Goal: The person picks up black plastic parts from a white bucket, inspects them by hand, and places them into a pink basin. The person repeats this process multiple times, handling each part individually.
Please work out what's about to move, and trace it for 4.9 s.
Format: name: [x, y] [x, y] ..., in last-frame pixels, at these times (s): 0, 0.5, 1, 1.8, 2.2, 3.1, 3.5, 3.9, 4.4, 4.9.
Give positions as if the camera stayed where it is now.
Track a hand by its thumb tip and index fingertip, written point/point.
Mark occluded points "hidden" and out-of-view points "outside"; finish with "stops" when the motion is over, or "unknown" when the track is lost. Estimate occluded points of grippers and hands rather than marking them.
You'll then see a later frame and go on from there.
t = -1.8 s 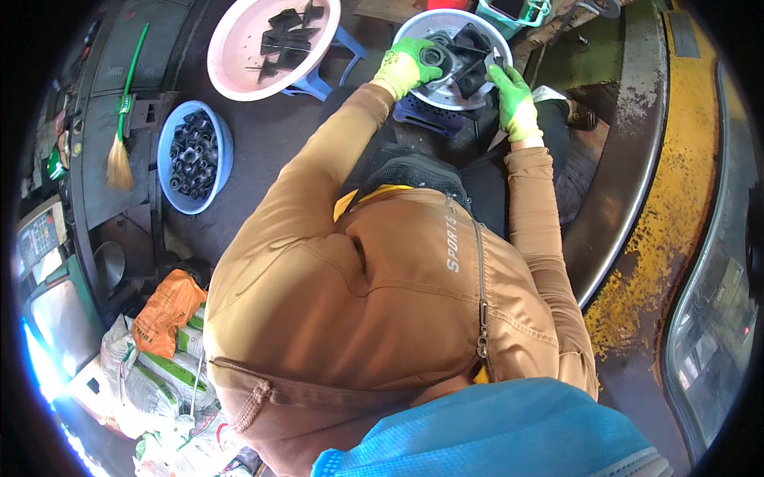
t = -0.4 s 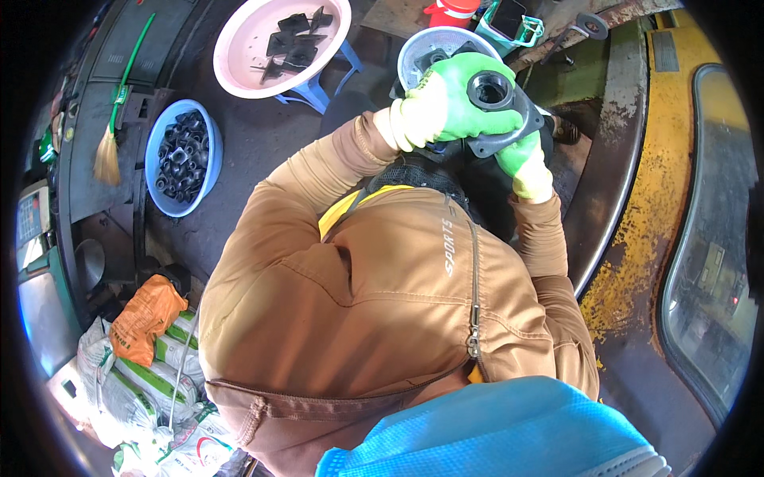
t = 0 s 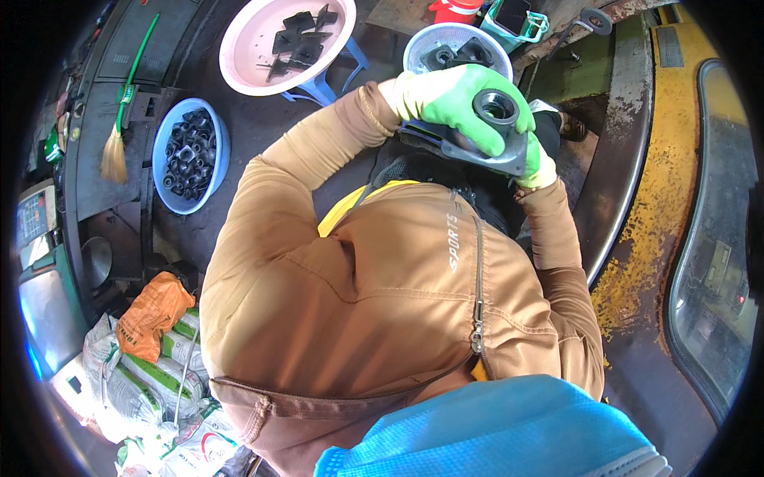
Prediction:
black plastic horn-shaped part: [492, 124] [516, 97] [508, 114] [517, 96] [515, 110] [520, 105] [514, 113] [498, 147] [523, 102] [508, 140]
left hand: [488, 152]/[518, 130] [529, 121]/[525, 71] [514, 137]/[533, 105] [530, 116]/[527, 70] [525, 131]/[539, 97] [533, 123]/[542, 84] [521, 136]/[538, 103] [480, 175]/[522, 160] [537, 125]/[545, 84] [504, 171]/[534, 141]
right hand: [480, 134]/[471, 97] [487, 97]/[510, 70] [475, 138]/[490, 91] [486, 96]/[514, 67] [480, 129]/[494, 86] [487, 121]/[505, 82] [483, 138]/[492, 94] [464, 161]/[463, 114] [504, 91]/[522, 64] [491, 157]/[480, 120]

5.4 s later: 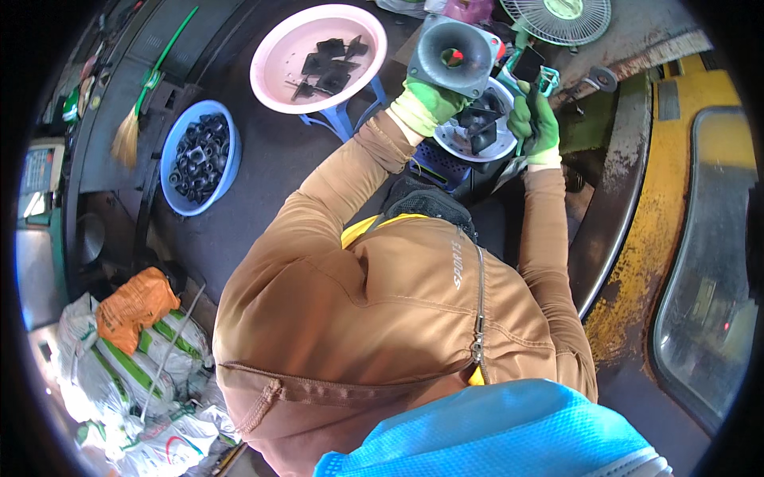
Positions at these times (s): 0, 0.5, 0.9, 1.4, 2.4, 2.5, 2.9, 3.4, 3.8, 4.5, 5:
black plastic horn-shaped part: [454, 57] [357, 89] [194, 149] hidden hidden hidden hidden hidden hidden hidden hidden
small trimming knife: [513, 165] [504, 165] [497, 174] [500, 168] hidden hidden hidden [391, 95] [381, 73] [439, 65] [468, 69]
yellow sliding machine door with window: [685, 238] [685, 238] [685, 238] [685, 238] [657, 304] [656, 309] [675, 273] hidden hidden hidden hidden
left hand: [483, 72]/[482, 48] [353, 102]/[356, 86] [214, 141]/[212, 140] [437, 130]/[446, 108] [413, 116]/[417, 114] [412, 118]/[417, 115] [413, 119]/[417, 118] [389, 100]/[393, 108] [388, 81]/[392, 81] [455, 73]/[457, 79] [478, 83]/[483, 90]
right hand: [539, 97]/[518, 91] [510, 115]/[497, 115] [525, 132]/[513, 129] [517, 140]/[508, 133] [564, 311]/[566, 308] [563, 309]/[563, 306] [666, 389]/[675, 369] [726, 171]/[721, 167] unknown

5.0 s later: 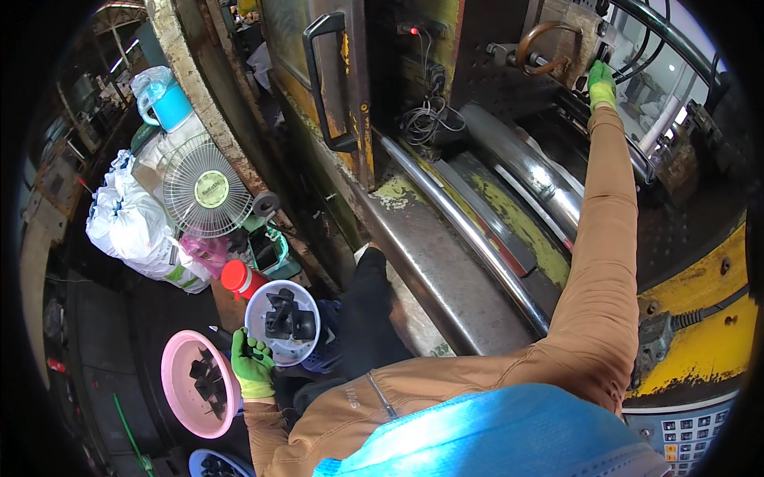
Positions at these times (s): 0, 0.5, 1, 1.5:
black plastic horn-shaped part: [603, 55] [604, 54] [603, 57] outside
left hand: [237, 332]/[243, 331] [240, 328]/[248, 329] [245, 330]/[251, 330] [253, 304]/[264, 302]
right hand: [595, 61]/[601, 62] [596, 60]/[603, 63] [598, 62]/[601, 67] [588, 26]/[589, 11]

